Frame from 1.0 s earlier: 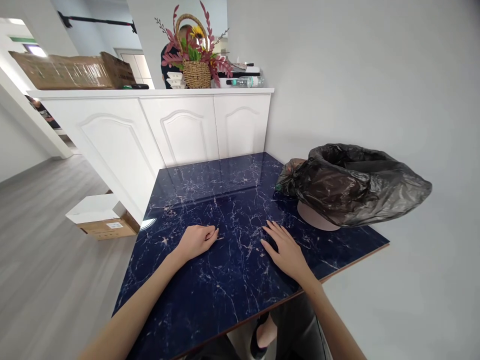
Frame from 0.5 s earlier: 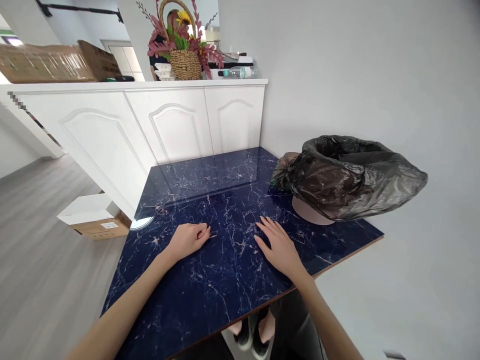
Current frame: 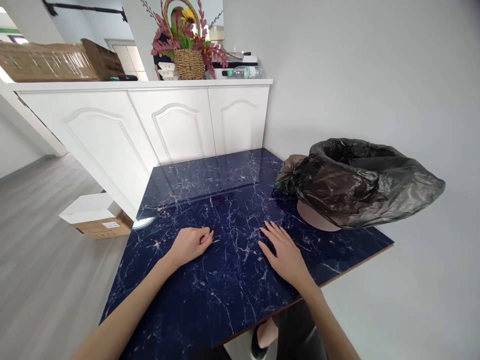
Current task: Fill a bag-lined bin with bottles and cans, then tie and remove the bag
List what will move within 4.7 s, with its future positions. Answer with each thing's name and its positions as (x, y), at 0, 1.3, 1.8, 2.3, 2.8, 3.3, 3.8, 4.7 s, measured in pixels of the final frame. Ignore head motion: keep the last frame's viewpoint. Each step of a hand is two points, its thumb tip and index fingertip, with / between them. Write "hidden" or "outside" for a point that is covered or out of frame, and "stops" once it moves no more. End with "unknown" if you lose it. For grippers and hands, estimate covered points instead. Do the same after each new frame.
right hand: (260, 243)/(259, 228) (261, 244)/(258, 230) (261, 244)/(258, 230) (261, 245)/(259, 231) (261, 246)/(258, 231) (261, 247)/(258, 232) (261, 247)/(258, 232) (259, 223)/(263, 210)

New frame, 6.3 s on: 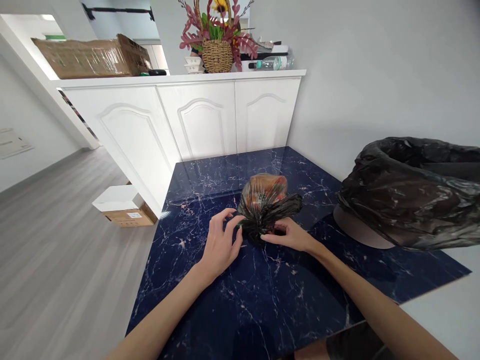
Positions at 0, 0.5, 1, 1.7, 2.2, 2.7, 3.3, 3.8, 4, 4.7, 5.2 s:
small black plastic bag: (265, 205) (256, 209) (237, 208) (243, 217) (240, 220) (247, 228) (252, 225) (245, 232) (245, 233) (248, 232) (254, 223)
orange soda can: hidden hidden hidden hidden hidden hidden hidden (234, 218) (234, 220) (231, 220) (204, 199)
left hand: (240, 230)/(244, 219) (244, 230)/(244, 228) (205, 209)/(203, 209) (244, 239)/(248, 228) (217, 223)/(226, 217) (236, 233)/(243, 220) (236, 253)/(248, 261) (229, 223)/(225, 210) (234, 227)/(227, 202) (233, 228)/(223, 210) (206, 207)/(187, 191)
right hand: (262, 237)/(270, 240) (259, 247)/(265, 244) (261, 235)/(268, 236) (269, 224)/(268, 218) (269, 229)/(274, 231) (265, 233)/(266, 225) (281, 207)/(282, 213) (283, 208)/(287, 217) (282, 210)/(288, 219) (285, 211)/(291, 219) (291, 203)/(289, 205)

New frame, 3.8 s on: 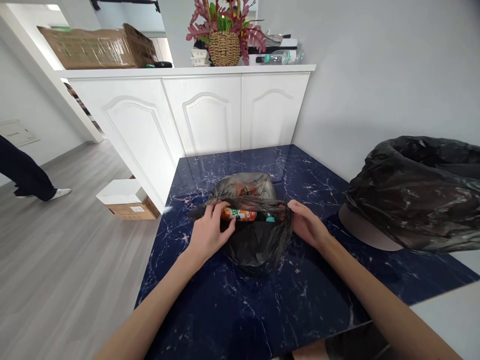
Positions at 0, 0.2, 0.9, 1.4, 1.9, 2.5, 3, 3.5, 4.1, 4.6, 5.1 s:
small black plastic bag: (250, 228) (249, 229) (252, 228) (258, 218) (254, 219) (254, 219) (256, 216) (255, 215) (249, 214) (250, 215) (257, 220)
orange soda can: (239, 214) (239, 215) (235, 216) (210, 192) (167, 203) (176, 209) (182, 209) stops
orange soda can: hidden hidden hidden (238, 208) (238, 208) (238, 208) (238, 210) (230, 215) (177, 235) stops
left hand: (232, 218)/(229, 205) (237, 222)/(231, 197) (236, 224)/(227, 205) (210, 202)/(192, 185) (178, 203)/(155, 187) (190, 201)/(179, 191) (237, 216)/(230, 205) (231, 218)/(216, 197) (177, 230)/(149, 209) (177, 221)/(144, 203) (253, 226)/(257, 221)
right hand: (289, 205)/(292, 214) (288, 207)/(293, 216) (290, 208)/(296, 216) (297, 200)/(295, 203) (297, 200)/(294, 202) (297, 200)/(294, 203) (297, 200)/(294, 201) (297, 198)/(294, 201) (297, 199)/(294, 201) (298, 199)/(296, 202) (292, 213)/(295, 218)

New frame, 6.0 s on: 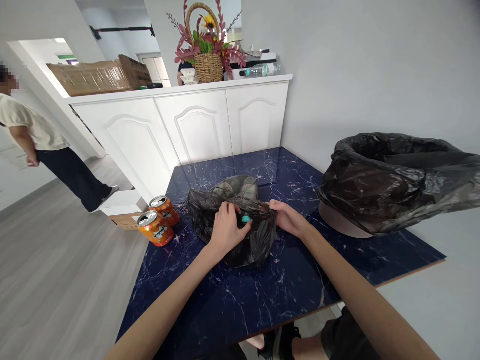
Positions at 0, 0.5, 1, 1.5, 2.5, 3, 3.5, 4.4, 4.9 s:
small black plastic bag: (239, 218) (243, 219) (239, 213) (238, 213) (238, 214) (241, 214) (242, 209) (241, 210) (243, 214)
clear bottle with teal cap: (245, 217) (237, 213) (188, 224) (139, 248) (128, 243) stops
left hand: (248, 220)/(240, 214) (239, 214)/(233, 205) (166, 210)/(159, 199) (120, 229)/(111, 220) (135, 237)/(126, 223) (221, 218)/(227, 210) (218, 202)/(210, 188) (224, 200)/(209, 200) (226, 188)/(214, 194)
right hand: (270, 208)/(277, 214) (270, 203)/(276, 208) (278, 195)/(278, 198) (283, 194)/(284, 197) stops

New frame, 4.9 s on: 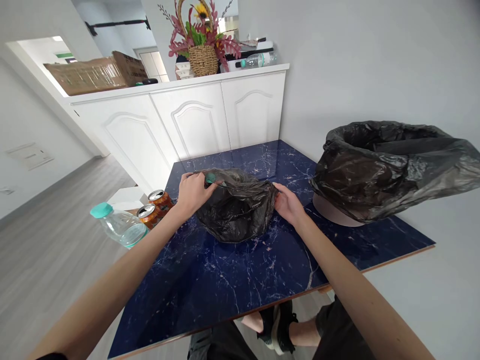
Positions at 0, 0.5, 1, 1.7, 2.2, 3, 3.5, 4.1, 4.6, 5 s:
small black plastic bag: (235, 206) (245, 222) (241, 221) (242, 221) (242, 222) (239, 236) (245, 272) (242, 272) (244, 287) (255, 277)
clear bottle with teal cap: (215, 182) (220, 188) (184, 177) (172, 185) stops
left hand: (218, 182)/(208, 188) (202, 154)/(206, 159) (184, 159)/(180, 155) (171, 167)/(158, 156) (190, 172)/(185, 161) (158, 201)/(172, 196) (167, 272)/(185, 267) (160, 291)/(174, 290) (171, 274)/(187, 269) (179, 268)/(202, 244)
right hand: (273, 185)/(273, 187) (284, 181)/(278, 182) (280, 183)/(275, 188) (278, 185)/(273, 189) (278, 184)/(274, 191) (313, 210)/(315, 223) (301, 248)/(292, 249) (264, 205)/(264, 203) (262, 220)/(266, 221) (282, 202)/(277, 195)

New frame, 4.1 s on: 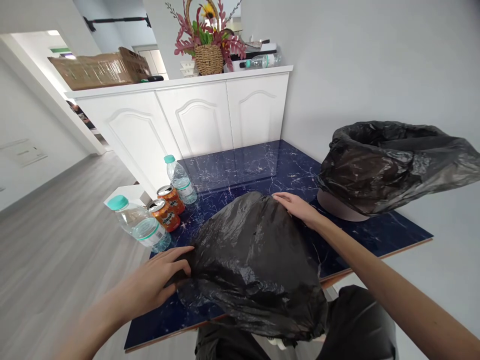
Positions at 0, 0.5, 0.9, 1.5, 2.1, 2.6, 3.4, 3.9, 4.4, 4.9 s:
small black plastic bag: (253, 262) (257, 275) (268, 265) (271, 262) (265, 257) (255, 250) (251, 255) (254, 237) (257, 233) (260, 234)
left hand: (174, 279)/(187, 279) (184, 264)/(198, 260) (193, 258)/(215, 234) (241, 259)/(244, 234) (255, 250)/(252, 224) (239, 246)/(238, 216) (223, 340)/(248, 287) (213, 258)/(215, 272) (209, 253)/(225, 247) (238, 270)/(257, 254)
right hand: (272, 198)/(271, 197) (272, 212)/(275, 213) (292, 195)/(286, 189) (296, 200)/(292, 193) (284, 214)/(279, 208) (301, 214)/(299, 204) (280, 233)/(274, 215) (299, 261)/(286, 233) (302, 249)/(290, 237) (302, 248)/(291, 237)

